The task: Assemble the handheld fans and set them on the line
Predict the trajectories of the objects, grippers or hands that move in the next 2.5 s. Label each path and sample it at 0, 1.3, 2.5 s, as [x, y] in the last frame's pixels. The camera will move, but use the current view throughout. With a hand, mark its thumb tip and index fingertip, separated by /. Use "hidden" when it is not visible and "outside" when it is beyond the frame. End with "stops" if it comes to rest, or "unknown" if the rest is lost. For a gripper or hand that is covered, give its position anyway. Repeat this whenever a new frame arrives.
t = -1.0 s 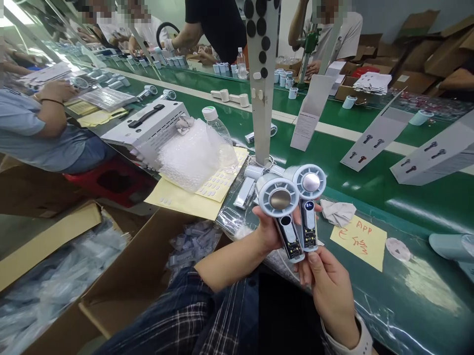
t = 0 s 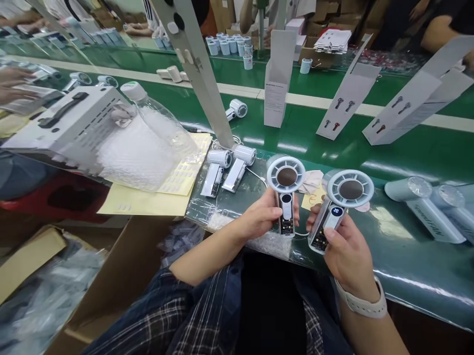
light blue handheld fan: [286, 190] [279, 190] [299, 199]
light blue handheld fan: [338, 205] [321, 204] [344, 213]
left hand: [286, 210]/[291, 197] [292, 207]/[281, 191] [299, 204]/[305, 199]
right hand: [324, 221]/[320, 209] [323, 212]/[311, 206] [355, 208]/[325, 212]

